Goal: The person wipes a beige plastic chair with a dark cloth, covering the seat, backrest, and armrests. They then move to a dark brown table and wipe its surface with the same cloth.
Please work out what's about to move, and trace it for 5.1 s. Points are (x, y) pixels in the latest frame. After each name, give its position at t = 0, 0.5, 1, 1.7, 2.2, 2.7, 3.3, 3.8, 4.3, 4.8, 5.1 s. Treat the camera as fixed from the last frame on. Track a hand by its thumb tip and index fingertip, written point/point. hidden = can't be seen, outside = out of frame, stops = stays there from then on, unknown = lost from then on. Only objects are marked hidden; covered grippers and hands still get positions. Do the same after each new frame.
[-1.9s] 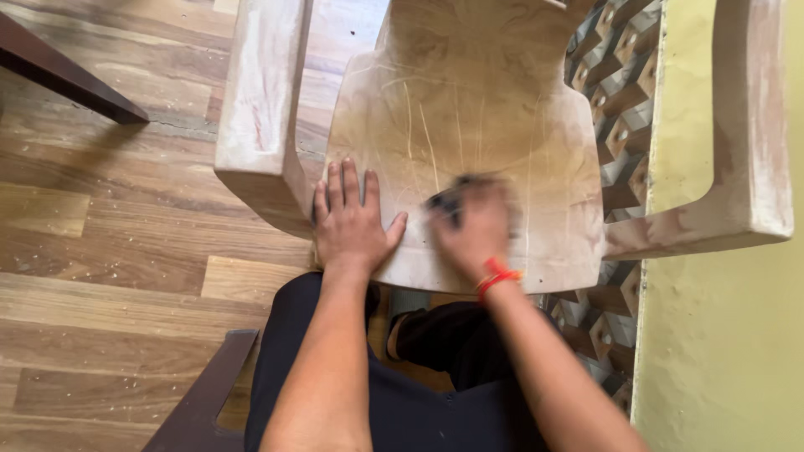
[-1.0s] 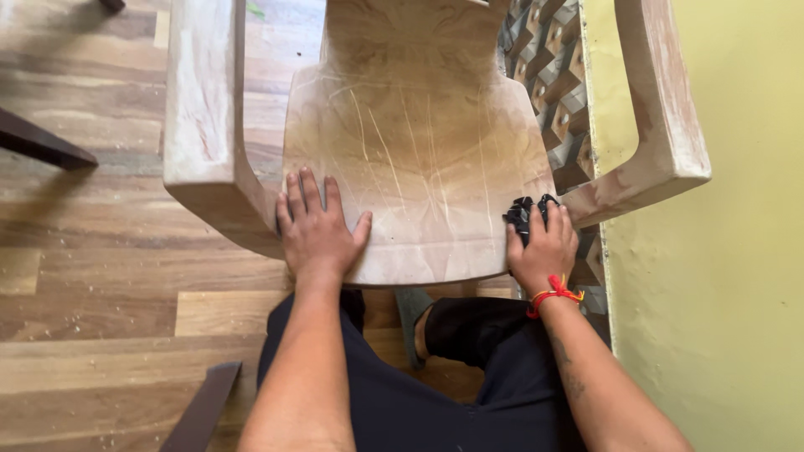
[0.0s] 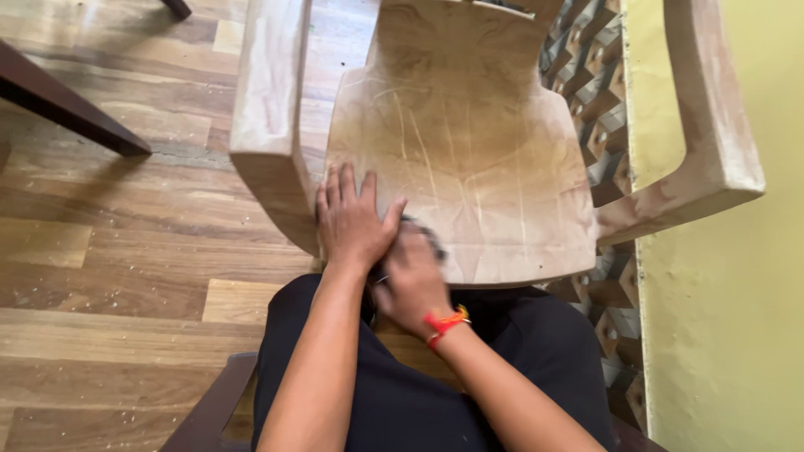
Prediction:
dark checked cloth: (415, 244) (377, 226) (358, 154) (339, 124) (370, 90) (374, 98) (434, 102) (512, 109) (550, 104) (525, 106) (517, 70)
left hand: (400, 203)/(368, 171) (345, 167)/(324, 140) (336, 152)/(311, 128) (351, 117)/(300, 104) (336, 77)/(316, 86) (312, 70)/(305, 86) (364, 65)/(346, 91) (408, 105)/(385, 75) (415, 107)/(392, 73) (420, 105)/(395, 74) (426, 106)/(402, 74)
right hand: (382, 283)/(392, 241) (357, 284)/(350, 238) (354, 173)/(354, 142) (348, 149)/(326, 110) (368, 137)/(356, 97) (369, 133)/(360, 107) (411, 128)/(415, 111) (480, 129)/(492, 119) (536, 121)/(553, 103) (515, 138)/(517, 112) (486, 84)/(511, 72)

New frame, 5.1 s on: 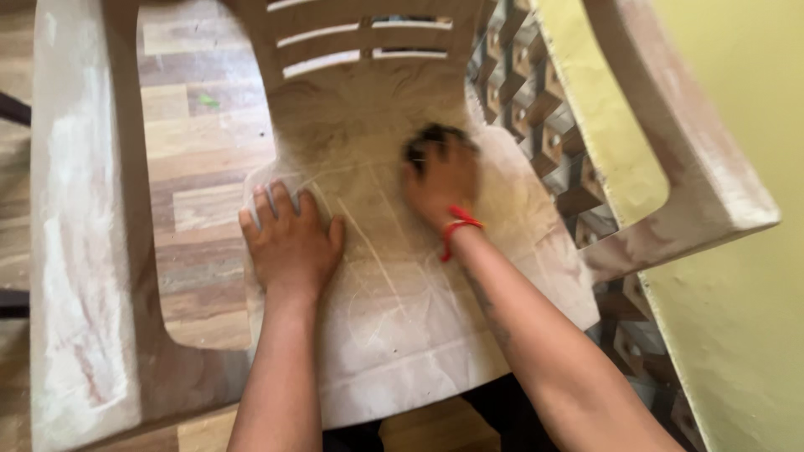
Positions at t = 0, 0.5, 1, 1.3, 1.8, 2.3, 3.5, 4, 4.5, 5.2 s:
dark checked cloth: (436, 142) (426, 86) (362, 95) (442, 85) (414, 121) (422, 180) (524, 262) (551, 284) (369, 366) (116, 444)
left hand: (340, 218)/(300, 187) (292, 159)/(250, 139) (249, 145)/(258, 169) (281, 149)/(275, 162) (300, 165)/(263, 135) (332, 210)/(295, 173) (350, 330)/(312, 281) (348, 337)/(313, 288) (292, 405)/(277, 371) outside
right hand: (406, 166)/(430, 144) (403, 104)/(427, 80) (362, 118)/(352, 98) (415, 107)/(439, 86) (413, 147)/(405, 122) (419, 212)/(419, 184) (505, 307)/(516, 269) (533, 328)/(549, 291) (392, 414)/(377, 377) outside/(102, 441)

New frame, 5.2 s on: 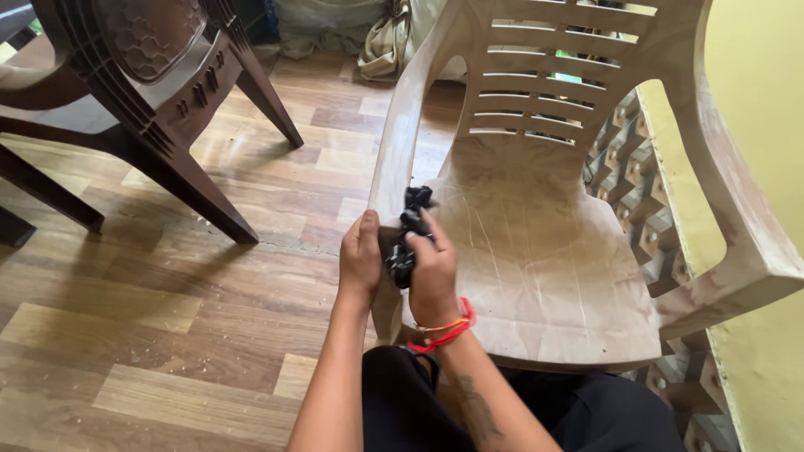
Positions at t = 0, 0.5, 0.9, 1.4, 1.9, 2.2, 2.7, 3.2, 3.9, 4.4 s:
dark checked cloth: (410, 234) (401, 229) (384, 247) (346, 197) (415, 51) (384, 99) (393, 42) outside outside outside
left hand: (367, 212)/(391, 231) (369, 211)/(397, 227) (360, 215)/(387, 232) (357, 206)/(383, 211) (369, 113)/(398, 132) (357, 87)/(384, 104) (369, 69)/(392, 87) outside/(409, 31) outside outside
right hand: (413, 243)/(406, 230) (379, 253)/(413, 219) (374, 251)/(385, 224) (362, 220)/(346, 198) (425, 93)/(413, 64) (409, 137)/(384, 109) (405, 71)/(393, 53) outside outside outside

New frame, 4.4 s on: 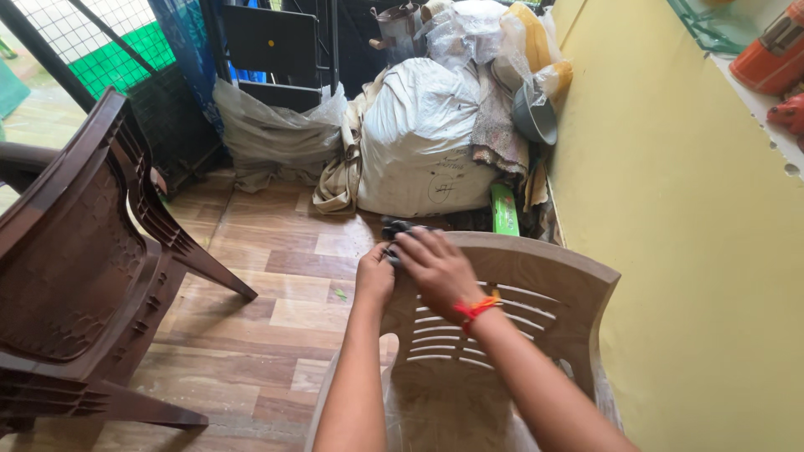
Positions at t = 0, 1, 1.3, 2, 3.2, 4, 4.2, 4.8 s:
dark checked cloth: (398, 237) (596, 254) (464, 243) (473, 251) (520, 288) (571, 324) (466, 306) (477, 321)
left hand: (394, 248)/(402, 245) (397, 242)/(401, 241) (405, 248)/(407, 251) (399, 263)/(403, 258) (400, 274)/(402, 264) (403, 275)/(402, 260) (404, 279)/(400, 260) (418, 305)/(394, 293)
right hand: (421, 267)/(399, 245) (574, 290)/(592, 254) (461, 298)/(446, 276) (465, 285)/(468, 263) (503, 320)/(509, 298) (518, 336)/(546, 325) (435, 329)/(442, 310) (433, 342)/(444, 318)

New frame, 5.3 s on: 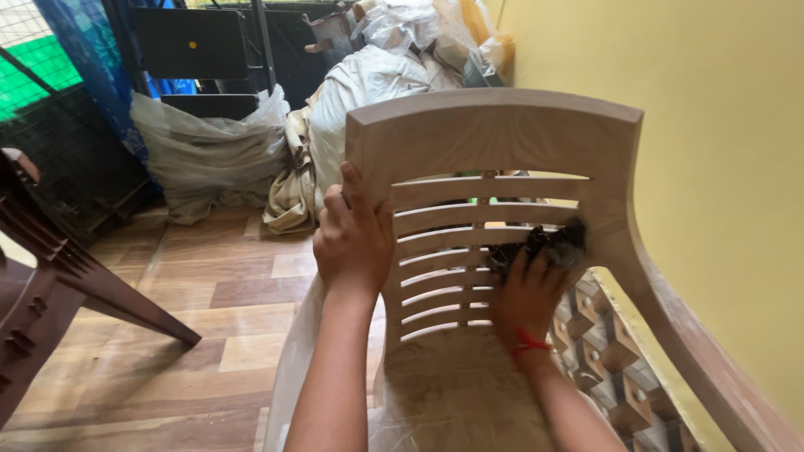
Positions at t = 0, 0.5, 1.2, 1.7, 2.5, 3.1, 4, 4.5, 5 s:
dark checked cloth: (540, 249) (535, 274) (521, 301) (526, 319) (415, 179) (445, 247) (519, 306) (633, 189) (654, 262)
left hand: (386, 207)/(342, 167) (395, 218)/(348, 174) (395, 216)/(351, 171) (396, 213)/(351, 168) (349, 193)/(334, 177) (364, 202)/(329, 176) (509, 283)/(505, 239) (537, 275)/(551, 239) (559, 296)/(571, 260)
right hand: (499, 277)/(521, 247) (510, 310)/(521, 279) (480, 328)/(509, 298) (496, 348)/(517, 316) (362, 258)/(374, 211) (426, 287)/(444, 241) (545, 341)/(531, 319) (617, 228)/(654, 174) (649, 291)/(677, 268)

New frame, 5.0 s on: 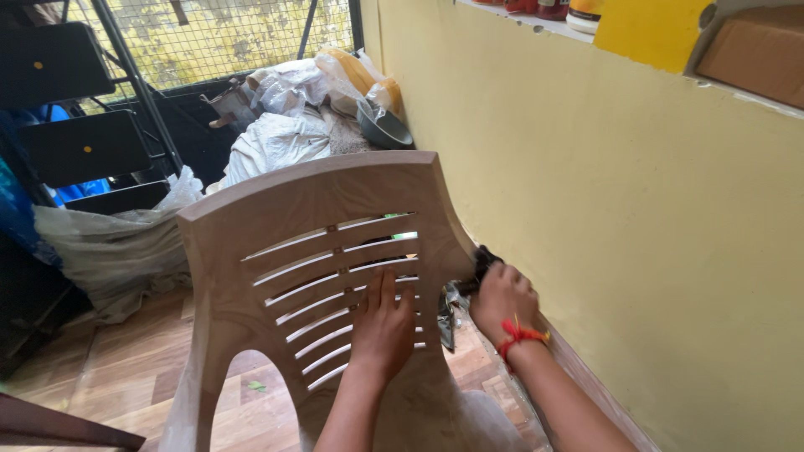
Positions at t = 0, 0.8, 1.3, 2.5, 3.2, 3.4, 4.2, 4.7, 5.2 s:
dark checked cloth: (482, 270) (568, 364) outside (514, 317) outside outside outside outside outside
left hand: (401, 317)/(406, 286) (497, 426)/(486, 398) outside (500, 355)/(484, 339) (615, 451)/(554, 420) (611, 444)/(574, 418) outside/(569, 417) outside/(570, 418) outside
right hand: (482, 294)/(500, 271) (565, 395)/(579, 355) outside (517, 352)/(522, 300) outside outside outside outside outside

